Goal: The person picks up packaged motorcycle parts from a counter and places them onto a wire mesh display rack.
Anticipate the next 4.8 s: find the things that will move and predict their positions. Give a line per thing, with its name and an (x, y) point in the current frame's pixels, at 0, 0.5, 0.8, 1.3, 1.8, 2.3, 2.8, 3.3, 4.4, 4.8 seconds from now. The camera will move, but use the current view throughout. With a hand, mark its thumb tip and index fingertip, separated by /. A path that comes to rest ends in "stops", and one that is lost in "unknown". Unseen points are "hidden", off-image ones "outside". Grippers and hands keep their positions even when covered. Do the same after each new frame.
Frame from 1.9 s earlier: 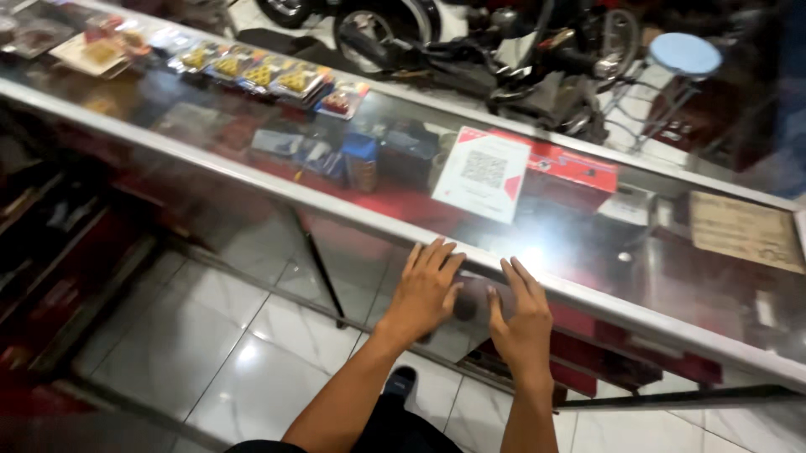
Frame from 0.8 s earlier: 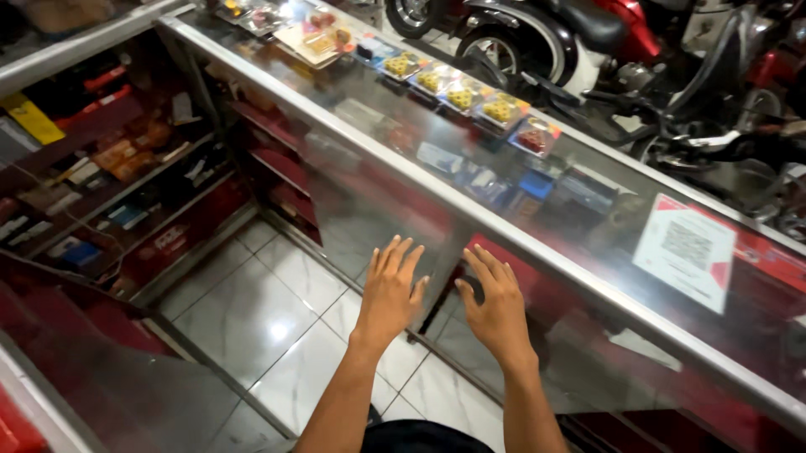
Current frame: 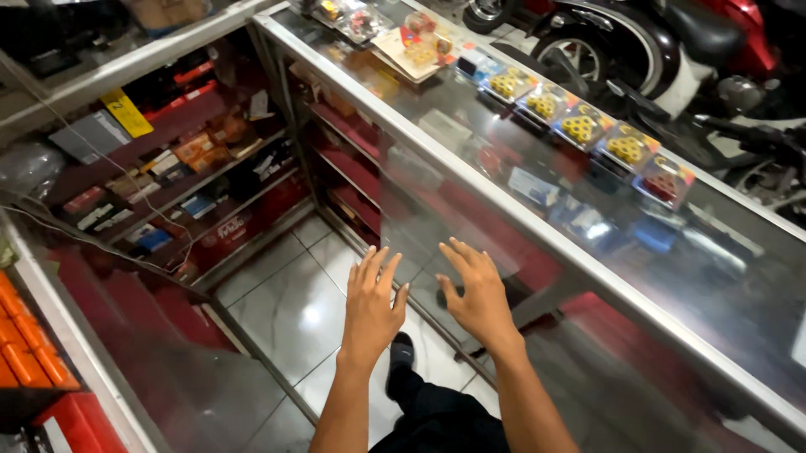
red part in tan and pink blister pack: (419, 25) (419, 25) (419, 25) (419, 25) (419, 25) (419, 25) (419, 25) (424, 21) outside outside
left hand: (406, 286)/(398, 253) (366, 196)/(358, 165) (354, 159)/(348, 129) (322, 118)/(319, 89) (298, 75)/(302, 45) (326, 29)/outside outside outside outside outside
right hand: (440, 278)/(443, 245) (384, 183)/(386, 151) (369, 146)/(371, 116) (336, 104)/(341, 77) (311, 66)/(319, 41) (339, 23)/(349, 2) (376, 4)/outside outside outside outside

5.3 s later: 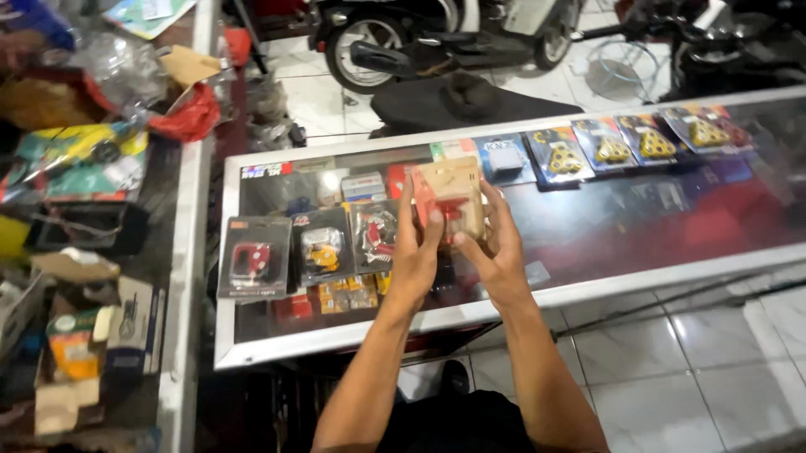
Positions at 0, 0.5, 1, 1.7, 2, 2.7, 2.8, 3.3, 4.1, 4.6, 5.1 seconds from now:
red part in tan and pink blister pack: (448, 201) (532, 244) (705, 305) outside outside outside outside outside outside outside outside
left hand: (441, 211)/(412, 176) (504, 252)/(504, 236) (696, 308)/(700, 296) outside outside outside outside outside outside outside outside
right hand: (457, 236)/(481, 183) (545, 276)/(584, 227) (754, 356)/outside outside outside outside outside outside outside outside outside

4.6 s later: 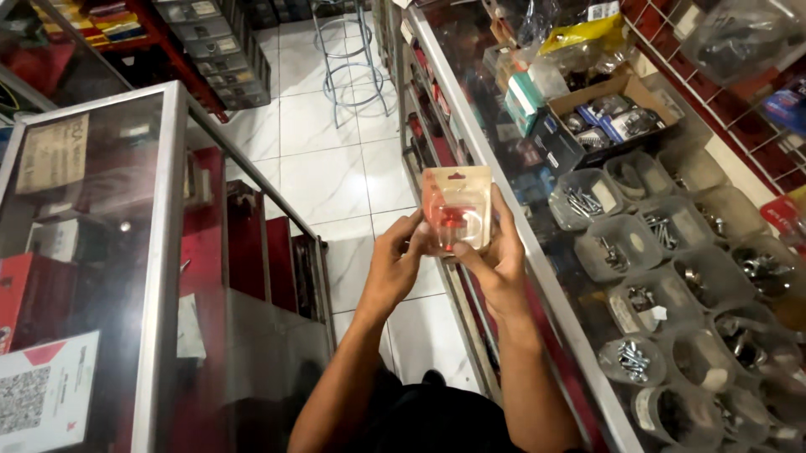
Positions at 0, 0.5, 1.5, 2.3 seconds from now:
red part in tan and pink blister pack: (456, 210) (446, 151) (385, 48) outside
left hand: (429, 228)/(433, 207) (417, 164)/(423, 152) (365, 70)/(374, 48) outside
right hand: (456, 246)/(489, 186) (434, 179)/(479, 129) (368, 63)/(417, 31) outside

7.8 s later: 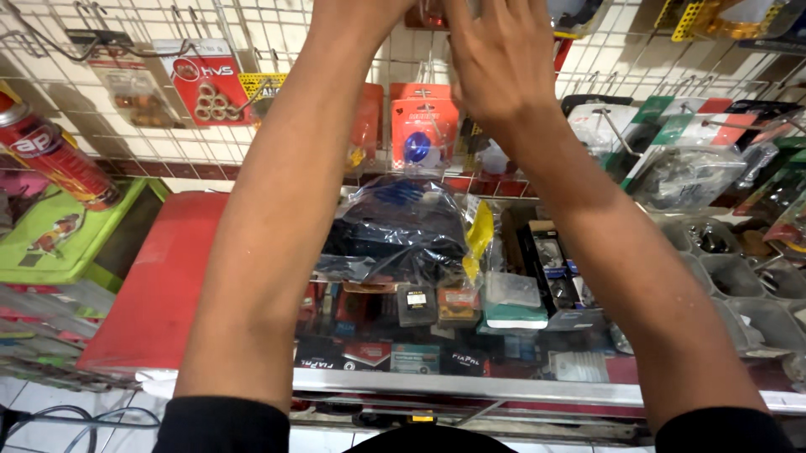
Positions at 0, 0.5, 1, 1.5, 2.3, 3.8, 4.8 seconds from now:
red part in tan and pink blister pack: (432, 11) (433, 16) (434, 22) (436, 27) hidden hidden hidden
right hand: (478, 50)/(457, 2) (468, 80)/(460, 10) (456, 88)/(452, 24) (440, 116)/(441, 53) (302, 282)/(278, 233) outside unknown

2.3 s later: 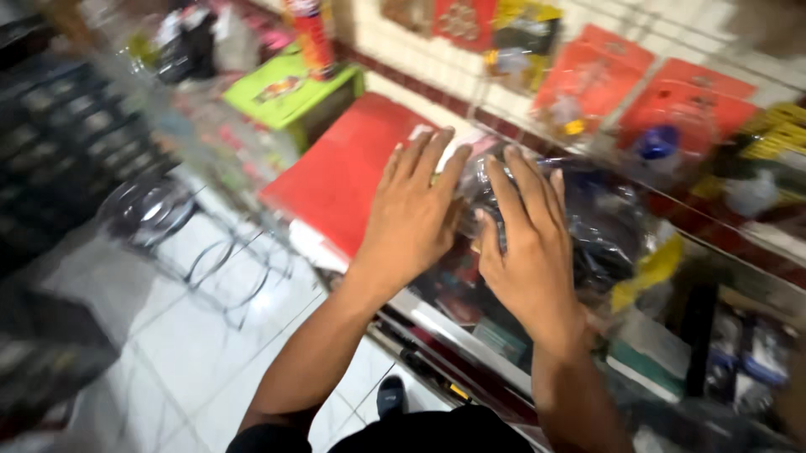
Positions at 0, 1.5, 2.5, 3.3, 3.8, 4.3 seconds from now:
left hand: (456, 205)/(464, 146) outside unknown
right hand: (483, 217)/(492, 161) outside unknown

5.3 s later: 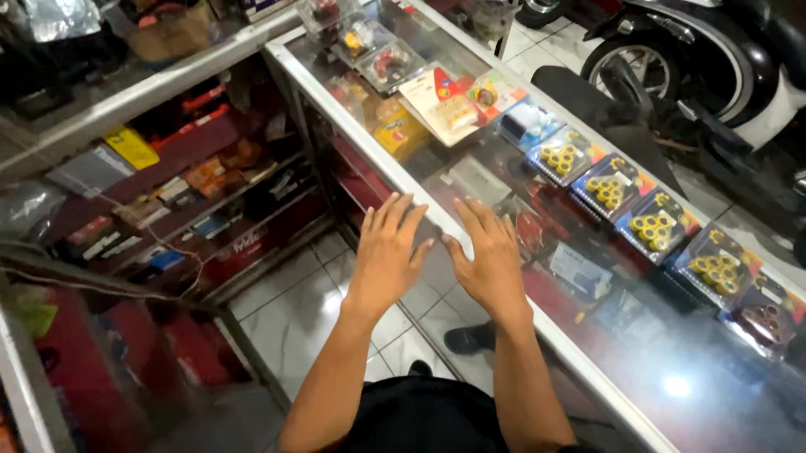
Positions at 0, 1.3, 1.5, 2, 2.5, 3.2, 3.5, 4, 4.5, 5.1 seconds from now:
gold part in green, white and red blister pack: (492, 94) (492, 94) (492, 94) (492, 94) (497, 90) (501, 84) (505, 71) (500, 34) (486, 76) (500, 146)
left hand: (429, 247)/(424, 209) (436, 85)/(449, 49) (430, 76)/(449, 36) (465, 66)/(474, 43) (498, 79)/(487, 78) (501, 82)/(499, 84) (505, 68)/(504, 60) (489, 37)/(501, 13) (473, 74)/(496, 53) (467, 140)/(509, 85)
right hand: (447, 242)/(458, 204) (443, 105)/(466, 75) (445, 97)/(470, 70) (466, 82)/(492, 62) (491, 74)/(512, 63) (494, 77)/(513, 65) (498, 72)/(519, 55) (510, 32)/(533, 5) (503, 50)/(508, 30) (484, 149)/(539, 141)

